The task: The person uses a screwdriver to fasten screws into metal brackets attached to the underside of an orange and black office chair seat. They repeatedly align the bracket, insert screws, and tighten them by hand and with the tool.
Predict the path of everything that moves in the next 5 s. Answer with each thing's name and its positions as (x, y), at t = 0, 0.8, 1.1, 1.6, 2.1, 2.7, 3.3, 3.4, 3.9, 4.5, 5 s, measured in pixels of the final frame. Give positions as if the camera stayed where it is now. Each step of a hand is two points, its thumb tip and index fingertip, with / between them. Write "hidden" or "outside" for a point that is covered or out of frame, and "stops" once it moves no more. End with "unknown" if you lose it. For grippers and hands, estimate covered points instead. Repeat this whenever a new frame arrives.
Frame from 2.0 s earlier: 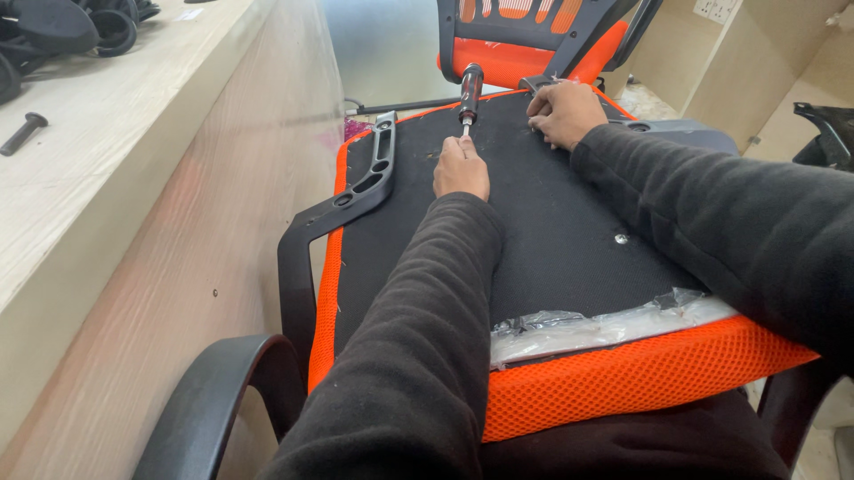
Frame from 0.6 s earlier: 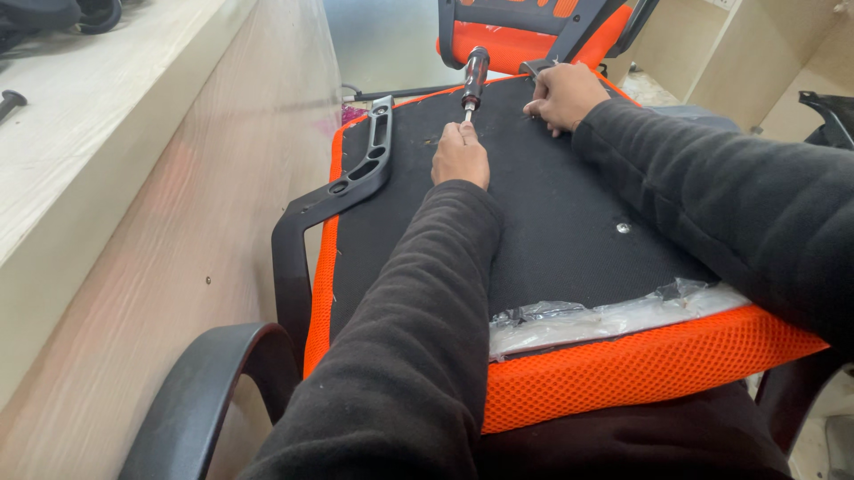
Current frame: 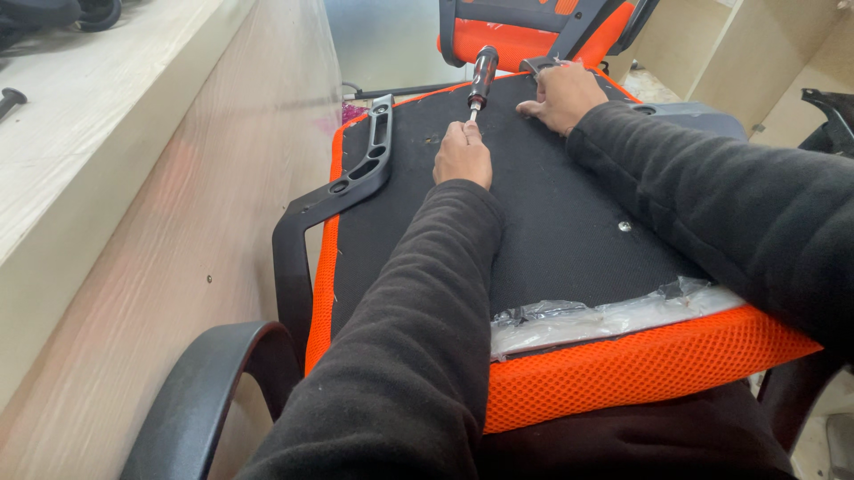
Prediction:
black and red screwdriver: (479, 92) (501, 88) (510, 65) (576, 36) (621, 38) (616, 86) (613, 68) (612, 39) outside outside outside
orange and black chair seat with armrests: (534, 237) (534, 237) (534, 237) (534, 237) (534, 237) (517, 223) (513, 215) (515, 214) (528, 218) stops
silver screw: hidden hidden hidden (544, 97) (544, 97) (544, 97) (544, 97) (544, 97) (544, 97) (560, 85) (556, 85)
left hand: (469, 121)/(472, 136) (492, 125)/(486, 135) (517, 155)/(501, 141) (487, 188)/(502, 165) (482, 180)/(462, 169) (342, 136)/(333, 135) (349, 131)/(337, 136) (359, 125)/(350, 130) (544, 77)/(537, 76) (561, 88)/(553, 83) (562, 85)/(549, 84)
right hand: (519, 110)/(547, 102) (508, 87)/(497, 108) (500, 82)/(499, 85) (565, 36)/(559, 45) (608, 44)/(595, 61) (616, 98)/(631, 100) (614, 80)/(623, 82) (613, 46)/(607, 62) outside/(587, 1) (586, 6)/(581, 6) (575, 4)/(568, 4)

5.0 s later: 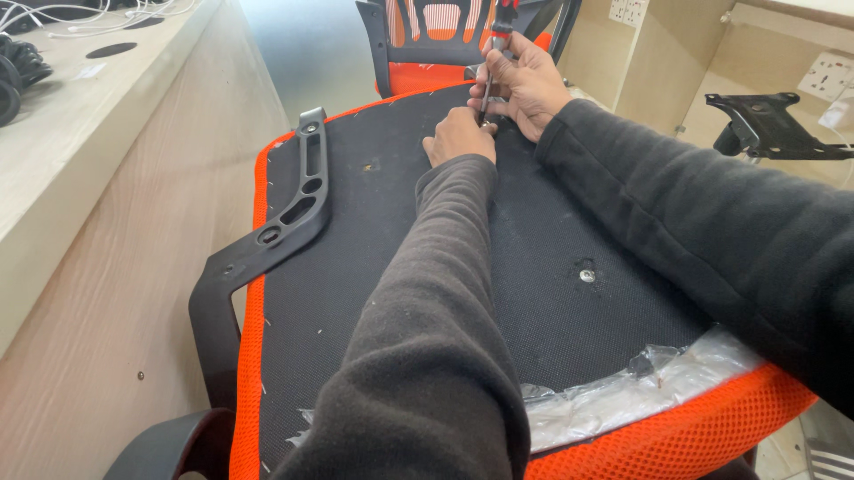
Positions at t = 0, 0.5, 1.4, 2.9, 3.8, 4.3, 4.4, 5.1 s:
black and red screwdriver: (500, 33) (493, 32) (480, 44) (473, 48) (462, 48) (475, 47) stops
right hand: (491, 50)/(484, 49) (485, 50)/(482, 54) (474, 76)/(470, 76) (468, 84)/(472, 81) (469, 85)/(465, 83) (471, 83)/(467, 79) (469, 85)/(473, 79) (470, 91)/(467, 85)

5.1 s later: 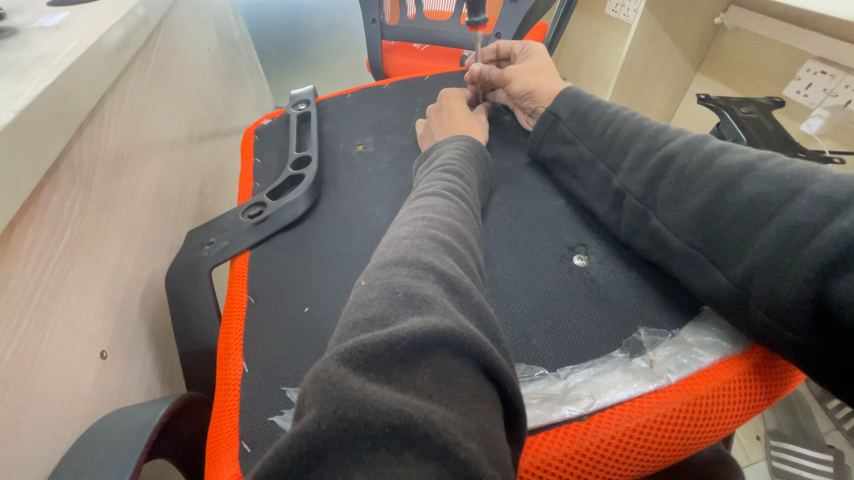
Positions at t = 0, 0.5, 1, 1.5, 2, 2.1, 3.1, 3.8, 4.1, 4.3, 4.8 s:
black and red screwdriver: (476, 25) (480, 26) (471, 27) (482, 26) (468, 29) (472, 28) (490, 30) (471, 31) (470, 28) (463, 36) (464, 36)
right hand: (472, 68)/(469, 62) (468, 70)/(468, 65) (471, 65)/(466, 66) (471, 67)/(470, 62) (472, 71)/(469, 64) (473, 69)/(470, 63) (482, 52)/(463, 61) (472, 66)/(468, 65) (484, 39)/(470, 39) (471, 10)/(451, 20) (455, 18)/(446, 24)

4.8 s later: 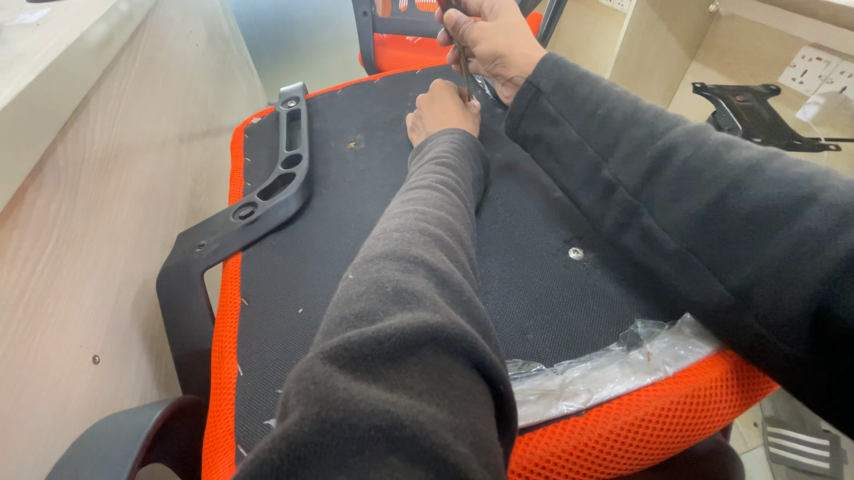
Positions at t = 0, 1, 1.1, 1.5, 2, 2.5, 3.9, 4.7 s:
black and red screwdriver: (456, 32) (467, 40) (464, 40) (465, 41) (463, 43) (460, 35) (432, 115) (434, 138)
left hand: (474, 101)/(463, 102) (475, 100)/(465, 101) (475, 99)/(465, 100) (473, 102)/(465, 103) (471, 103)/(462, 102) (471, 103)/(460, 107) (380, 144)/(367, 152) (365, 149)/(355, 170)
right hand: (447, 14)/(438, 20) (458, 20)/(458, 27) (453, 22)/(454, 25) (453, 19)/(458, 13) (454, 19)/(462, 19) (443, 10)/(449, 29) (449, 130)/(461, 110) (453, 157)/(463, 137)

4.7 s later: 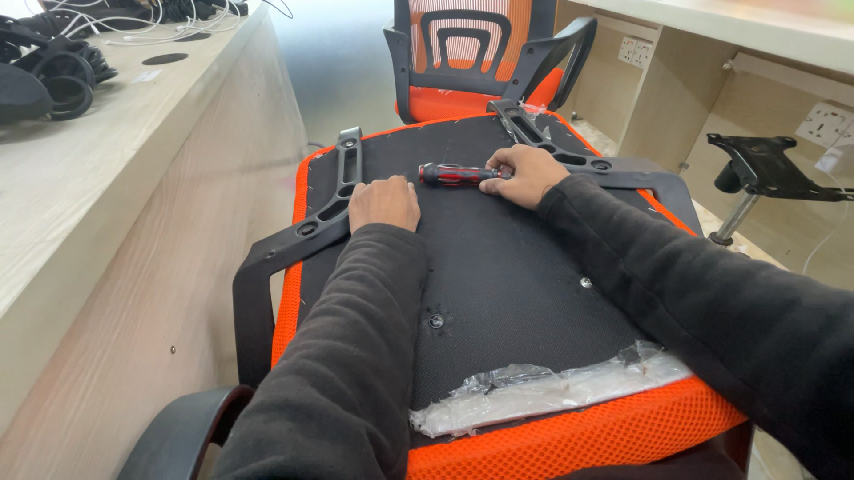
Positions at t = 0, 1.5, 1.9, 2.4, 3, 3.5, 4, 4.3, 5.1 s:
black and red screwdriver: (467, 175) (468, 249) stops
left hand: (409, 184)/(400, 201) (385, 176)/(380, 152) (388, 194)/(389, 177) (389, 193)/(383, 170) (389, 187)/(385, 162) (392, 192)/(388, 163) stops
right hand: (483, 190)/(491, 173) (399, 160)/(397, 162) (399, 163)/(398, 160) (394, 172)/(389, 161) (395, 177)/(406, 169) (397, 178)/(406, 169) (398, 179)/(403, 168) (398, 175)/(404, 168) (401, 172)/(401, 164)

